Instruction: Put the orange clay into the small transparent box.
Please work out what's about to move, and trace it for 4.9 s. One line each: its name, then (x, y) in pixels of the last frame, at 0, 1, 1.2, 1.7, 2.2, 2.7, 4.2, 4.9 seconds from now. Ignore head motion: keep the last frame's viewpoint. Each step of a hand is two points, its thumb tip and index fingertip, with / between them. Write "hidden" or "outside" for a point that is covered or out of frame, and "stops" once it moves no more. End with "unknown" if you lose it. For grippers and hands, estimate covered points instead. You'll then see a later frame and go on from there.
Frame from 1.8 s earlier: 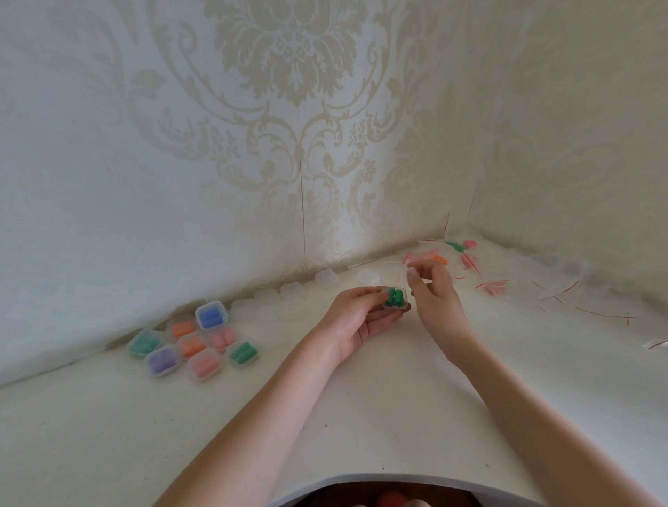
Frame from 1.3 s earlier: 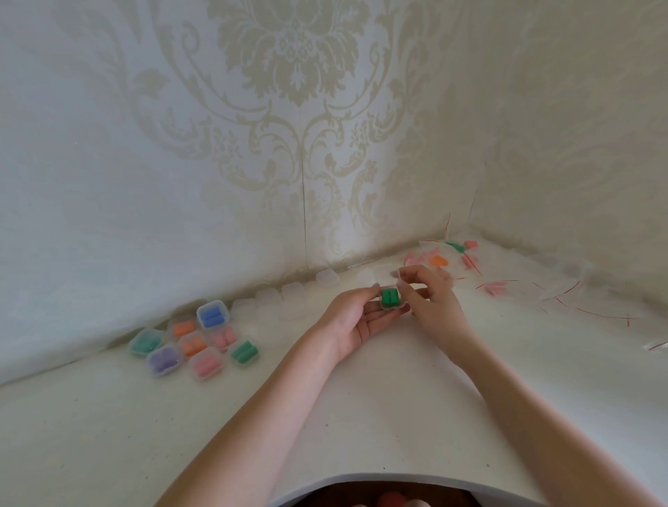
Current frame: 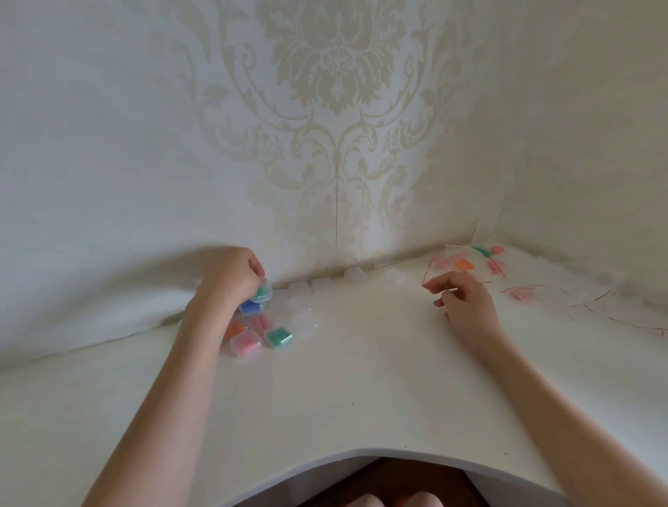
orange clay: (463, 264) (463, 264) (463, 264) (460, 265) (438, 257) (396, 317) hidden hidden
clear zip bag: (455, 267) (455, 267) (455, 267) (452, 267) (420, 252) (396, 298) (404, 297) (405, 298)
left hand: (254, 277)/(259, 275) (276, 282)/(280, 280) (314, 272)/(321, 272) (437, 307)/(449, 299) (423, 264)/(419, 267) (396, 287)/(405, 289) (398, 284)/(403, 299) (397, 283)/(397, 300)
right hand: (450, 299)/(427, 287) (464, 295)/(443, 286) (492, 287)/(477, 273) (463, 270)/(461, 264) (448, 252)/(441, 254) (411, 280)/(405, 275) (398, 280)/(402, 290) (406, 287)/(405, 297)

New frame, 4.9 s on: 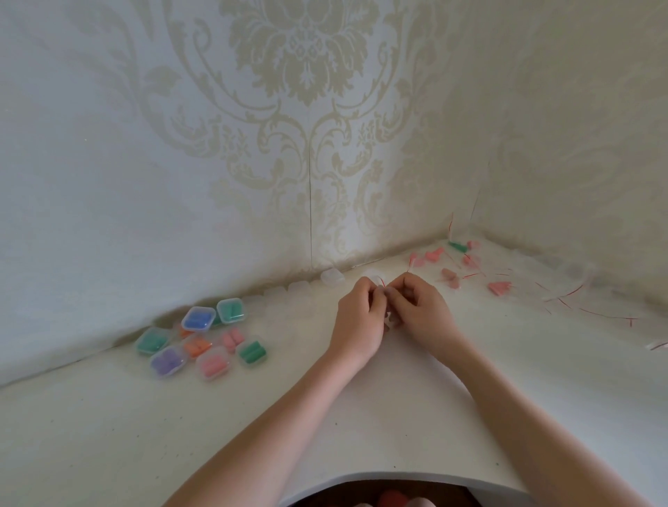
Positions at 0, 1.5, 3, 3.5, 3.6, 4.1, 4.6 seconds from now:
orange clay: hidden hidden hidden (384, 284) (385, 288) (380, 297) (380, 296)
clear zip bag: (387, 303) (380, 279) (375, 270) (388, 285) (388, 285) (387, 295) (379, 291)
left hand: (378, 286)/(379, 304) (374, 275)/(390, 288) (364, 269)/(365, 286) (372, 284)/(373, 286) (375, 288)/(373, 288) (383, 296)/(370, 293) (355, 282)/(350, 282)
right hand: (387, 289)/(386, 299) (386, 282)/(382, 306) (398, 296)/(379, 276) (397, 285)/(378, 280) (400, 283)/(375, 280) (381, 296)/(374, 292) (379, 293)/(382, 292)

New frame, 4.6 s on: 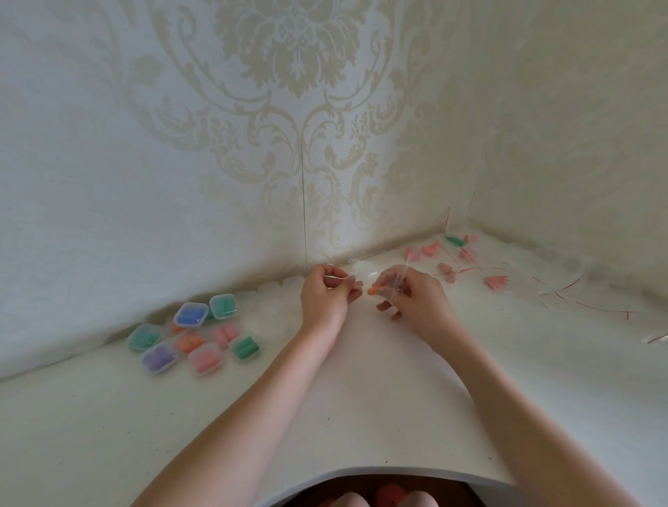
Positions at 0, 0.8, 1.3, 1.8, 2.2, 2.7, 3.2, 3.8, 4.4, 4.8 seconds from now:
orange clay: (374, 291) (421, 267) hidden hidden hidden hidden (412, 285) (402, 293) hidden hidden
clear zip bag: (374, 285) (367, 273) (499, 253) (513, 287) stops
small transparent box: (326, 270) (326, 270) (326, 270) (326, 270) (346, 275) (374, 283) (369, 278) (371, 280) (374, 284) (377, 288)
left hand: (350, 277)/(344, 277) (331, 279)/(337, 275) (500, 247)/(494, 255) (391, 249)/(401, 237) (332, 279)/(334, 264) (373, 281)/(379, 274) (368, 274)/(377, 271) (368, 270)/(381, 273) (383, 296)/(374, 267) (381, 302)/(383, 273)
right hand: (374, 288)/(377, 287) (428, 265)/(430, 265) unknown

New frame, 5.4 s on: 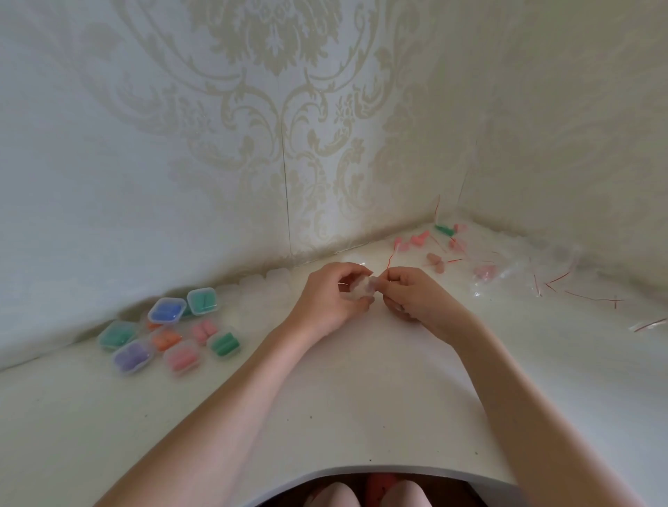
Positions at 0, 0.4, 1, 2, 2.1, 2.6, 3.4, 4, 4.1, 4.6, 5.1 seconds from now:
orange clay: hidden hidden (393, 282) (412, 260) (407, 261) (381, 265) (358, 266) (343, 262) (348, 262) (352, 263) (366, 271)
small transparent box: (362, 286) (363, 295) (363, 294) (388, 283) (384, 286) (359, 260) (364, 268) (350, 263) (353, 264) (357, 260) (364, 267)
left hand: (371, 299)/(371, 272) (367, 305)/(374, 281) (371, 301)/(376, 282) (379, 282)/(393, 284) (378, 283)/(393, 282) (352, 260)/(360, 261) (368, 272)/(370, 270) (354, 262)/(360, 263) (360, 267)/(362, 265) (360, 267)/(360, 263) (361, 270)/(369, 267)
right hand: (370, 278)/(378, 295) (362, 285)/(379, 302) (363, 280)/(370, 276) (397, 253)/(384, 255) (394, 255)/(381, 259) (383, 254)/(388, 259) (389, 251)/(362, 264) (372, 259)/(384, 253) (371, 260)/(375, 254) (365, 273)/(360, 272) (371, 252)/(365, 234)

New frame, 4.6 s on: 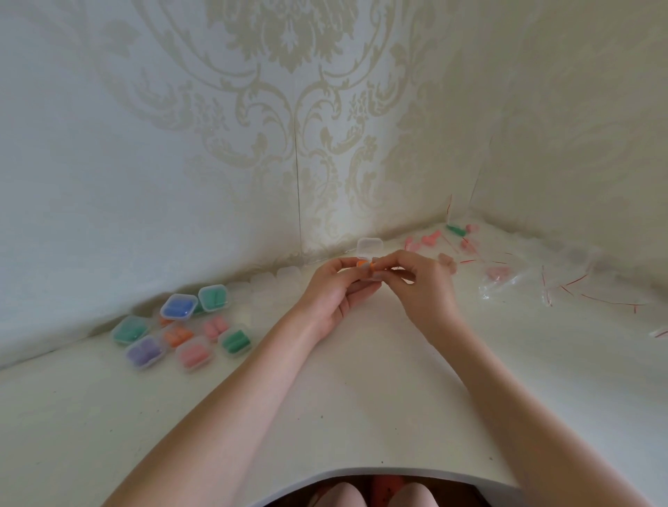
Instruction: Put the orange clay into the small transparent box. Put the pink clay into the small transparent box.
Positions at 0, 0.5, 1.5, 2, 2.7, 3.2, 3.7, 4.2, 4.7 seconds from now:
orange clay: (363, 262) (377, 271) (243, 266) (223, 305) (240, 310) stops
small transparent box: (368, 259) (375, 266) (242, 263) (220, 304) (240, 309) stops
clear zip bag: (452, 263) (452, 263) (452, 263) (452, 263) (445, 244) (439, 229) (398, 263) (394, 269) (391, 272)
pink clay: (448, 263) (448, 263) (448, 263) (448, 263) (441, 251) (436, 241) hidden hidden hidden
left hand: (371, 266)/(371, 262) (372, 269)/(381, 266) (231, 252)/(247, 246) (216, 290)/(233, 277) (333, 272)/(347, 273) (402, 265)/(381, 250) (379, 269)/(379, 264) (372, 259)/(364, 255) (390, 256)/(384, 262)
right hand: (377, 272)/(371, 271) (383, 251)/(377, 233) (390, 264)/(384, 257) (395, 271)/(388, 265) (446, 278)/(444, 255) (436, 249)/(430, 244) (407, 256)/(402, 258) (415, 255)/(414, 259) (383, 266)/(399, 276)

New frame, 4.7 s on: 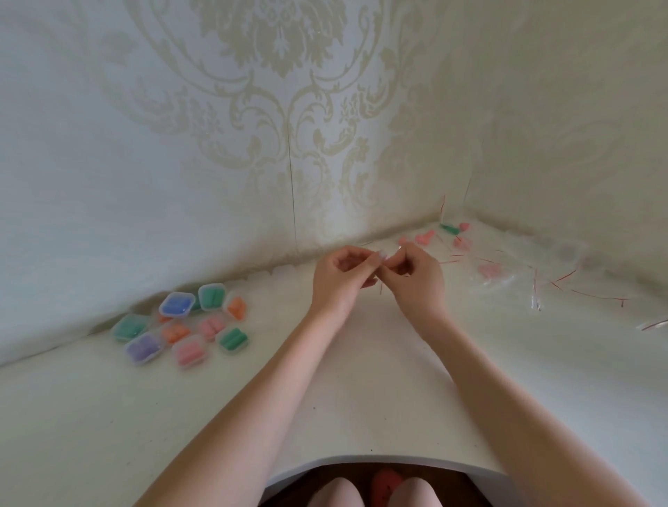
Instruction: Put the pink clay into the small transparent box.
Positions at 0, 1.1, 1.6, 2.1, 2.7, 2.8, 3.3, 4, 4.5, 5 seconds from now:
clear zip bag: (382, 269) (379, 274) (378, 272) (376, 267) (386, 247) (389, 252) (375, 264) (374, 271) (373, 276) (356, 263)
pink clay: hidden hidden hidden hidden (382, 247) (376, 248) (370, 260) (369, 269) (372, 275) (374, 259)
left hand: (382, 254)/(376, 260) (379, 255)/(375, 270) (375, 251)/(376, 275) (365, 258)/(361, 275) (359, 238)/(355, 257) (353, 248)/(355, 255) (360, 254)/(362, 260) (356, 266)/(364, 268) (356, 264)/(361, 271) (329, 261)/(335, 262)
right hand: (376, 264)/(391, 273) (380, 260)/(387, 275) (380, 260)/(380, 274) (388, 258)/(395, 265) (405, 267)/(386, 233) (401, 267)/(384, 229) (387, 266)/(367, 266) (373, 270)/(365, 267) (367, 270)/(363, 269) (382, 261)/(370, 262)

